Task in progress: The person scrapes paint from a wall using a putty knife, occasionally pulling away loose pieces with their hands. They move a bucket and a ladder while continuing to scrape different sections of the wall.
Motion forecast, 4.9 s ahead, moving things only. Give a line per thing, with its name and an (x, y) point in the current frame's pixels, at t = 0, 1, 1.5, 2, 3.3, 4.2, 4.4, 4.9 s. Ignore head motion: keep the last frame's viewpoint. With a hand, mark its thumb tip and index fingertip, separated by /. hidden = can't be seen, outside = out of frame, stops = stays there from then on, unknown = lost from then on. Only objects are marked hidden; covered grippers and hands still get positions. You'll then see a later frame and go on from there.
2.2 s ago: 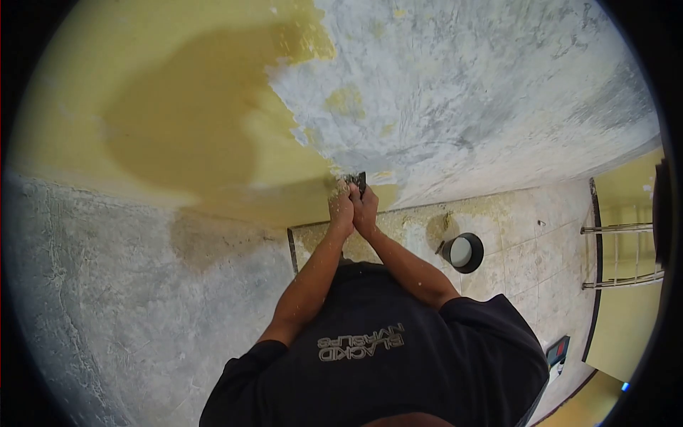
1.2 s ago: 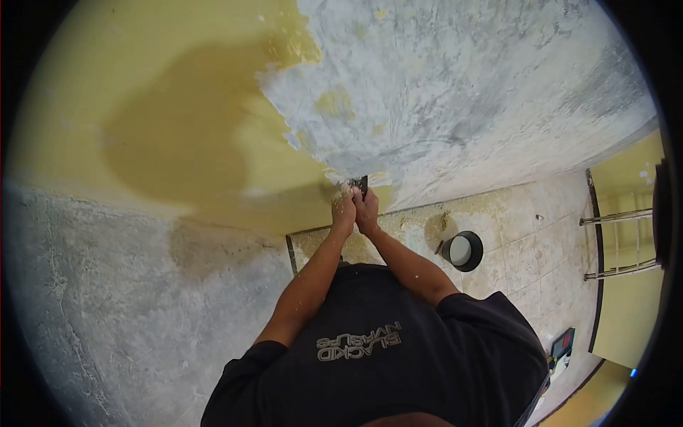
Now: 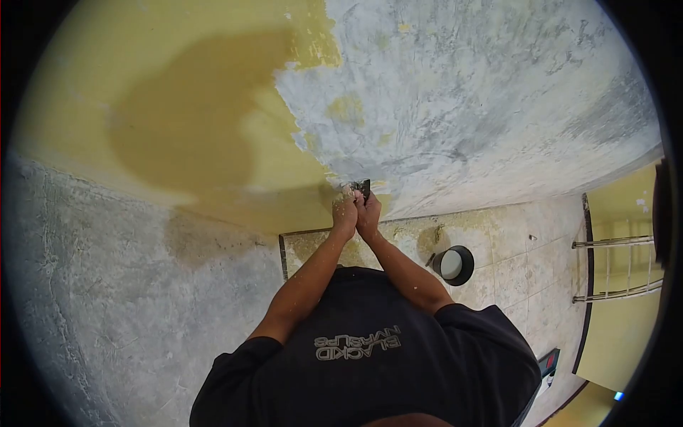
putty knife with wooden handle: (361, 190) (352, 179) (357, 185) (356, 184) (361, 186) (356, 178) (363, 185) (351, 185)
left hand: (350, 191)/(354, 192) (343, 186)/(346, 188) (347, 188)/(352, 192) (344, 187)/(354, 189) (346, 188)/(354, 194) (345, 178)/(351, 185) (354, 185)/(355, 189) (342, 185)/(345, 190)
right hand: (357, 193)/(355, 196) (350, 183)/(348, 183) (353, 188)/(351, 189) (351, 187)/(349, 189) (356, 187)/(356, 192) (351, 177)/(349, 180) (357, 185)/(354, 189) (345, 184)/(345, 188)

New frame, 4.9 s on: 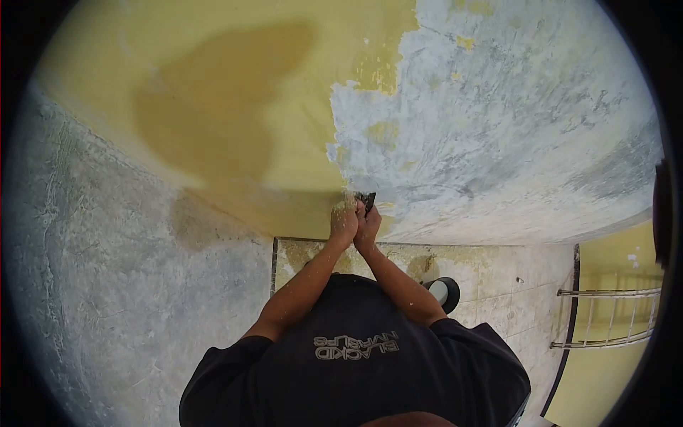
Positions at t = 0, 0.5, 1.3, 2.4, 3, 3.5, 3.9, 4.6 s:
putty knife with wooden handle: (364, 202) (362, 187) (445, 273) (435, 296) (397, 225) (402, 217) stops
left hand: (355, 200)/(357, 206) (353, 191)/(352, 195) (318, 234)/(321, 228) (396, 310)/(394, 301) (387, 232)/(390, 231) (395, 223)/(395, 224) (397, 222)/(396, 222) (397, 217)/(398, 221)
right hand: (359, 200)/(357, 203) (356, 192)/(352, 193) (442, 279)/(443, 275) (431, 296)/(430, 299) (395, 227)/(394, 226) (401, 218)/(400, 216) stops

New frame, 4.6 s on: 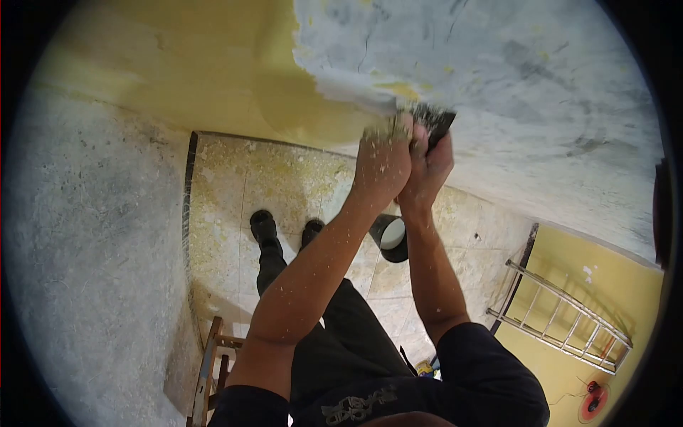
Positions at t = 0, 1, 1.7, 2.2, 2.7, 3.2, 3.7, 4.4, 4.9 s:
putty knife with wooden handle: (427, 126) (431, 125) (402, 114) (405, 107) (406, 116) (412, 122) (425, 198) (424, 125) (426, 96)
left hand: (416, 126)/(411, 134) (422, 127)/(412, 129) (389, 125)/(379, 124) (394, 117)/(383, 115) (392, 123)/(381, 120) (399, 126)/(388, 127) (414, 167)/(413, 183) (429, 106)/(427, 139) (453, 103)/(419, 122)
right hand: (421, 125)/(420, 126) (425, 121)/(423, 122) (390, 119)/(388, 113) (396, 112)/(392, 108) (396, 119)/(388, 116) (402, 126)/(396, 124) (435, 197)/(426, 191) (429, 116)/(417, 93) (407, 109)/(413, 99)

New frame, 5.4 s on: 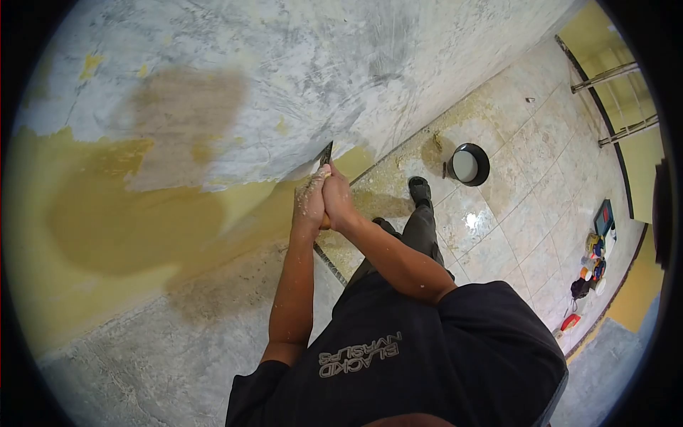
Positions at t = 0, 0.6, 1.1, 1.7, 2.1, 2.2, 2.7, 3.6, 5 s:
putty knife with wooden handle: (324, 160) (326, 161) (330, 160) (325, 163) (329, 161) (328, 161) (332, 178) (327, 175) (329, 171)
right hand: (328, 171)/(326, 156) (329, 168)/(316, 164) (329, 166)/(319, 170) (326, 171)/(315, 168) (330, 170)/(318, 169) (329, 172)/(318, 171) (336, 161)/(325, 166) (331, 157)/(322, 163) (329, 160)/(320, 169)

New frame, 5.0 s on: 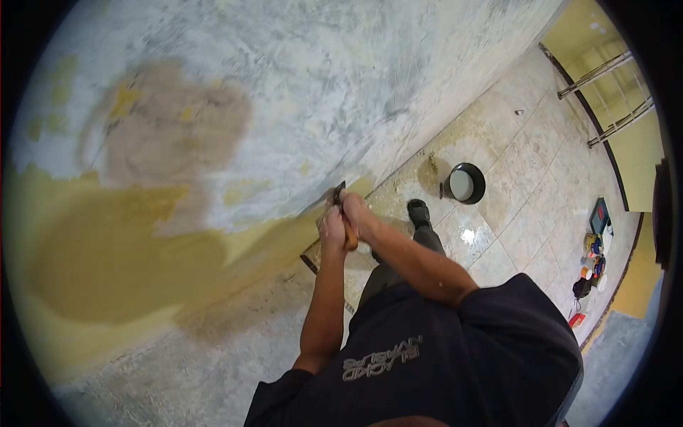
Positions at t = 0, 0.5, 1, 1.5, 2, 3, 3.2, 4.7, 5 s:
putty knife with wooden handle: (340, 204) (333, 212) (334, 210) (339, 211) (338, 213) (348, 193) stops
left hand: (333, 203)/(342, 198) (328, 215)/(337, 210) (330, 213)/(333, 201) (333, 208)/(339, 203) (335, 214)/(333, 200) (350, 202)/(356, 207) (356, 198)/(361, 204) (366, 188)/(369, 197) (368, 200)/(364, 205)
right hand: (339, 193)/(331, 202) (334, 199)/(326, 208) (336, 196)/(327, 206) (336, 198)/(327, 207) (337, 195)/(325, 202) (350, 189)/(343, 195) (348, 192)/(340, 198) (355, 186)/(345, 195) (351, 191)/(344, 200)

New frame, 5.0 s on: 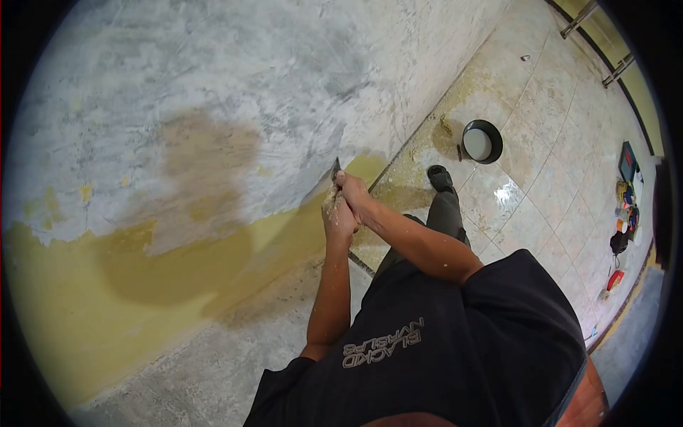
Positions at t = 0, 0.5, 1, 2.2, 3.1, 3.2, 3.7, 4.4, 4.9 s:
putty knife with wooden handle: (336, 176) (323, 190) (324, 191) (327, 188) (327, 188) (329, 191) (324, 210) (334, 203) (325, 197)
left hand: (348, 183)/(350, 187) (330, 194)/(339, 197) (327, 196)/(337, 201) (330, 191)/(336, 190) (332, 193)/(340, 194) (334, 197)/(341, 201) (321, 218)/(333, 213) (319, 218)/(325, 209) (319, 224)/(315, 215)
right hand: (337, 176)/(332, 186) (326, 188)/(321, 197) (326, 190)/(320, 199) (328, 189)/(325, 195) (327, 192)/(323, 197) (327, 194)/(323, 197) (322, 206)/(319, 193) (332, 193)/(334, 185) (326, 195)/(319, 199)

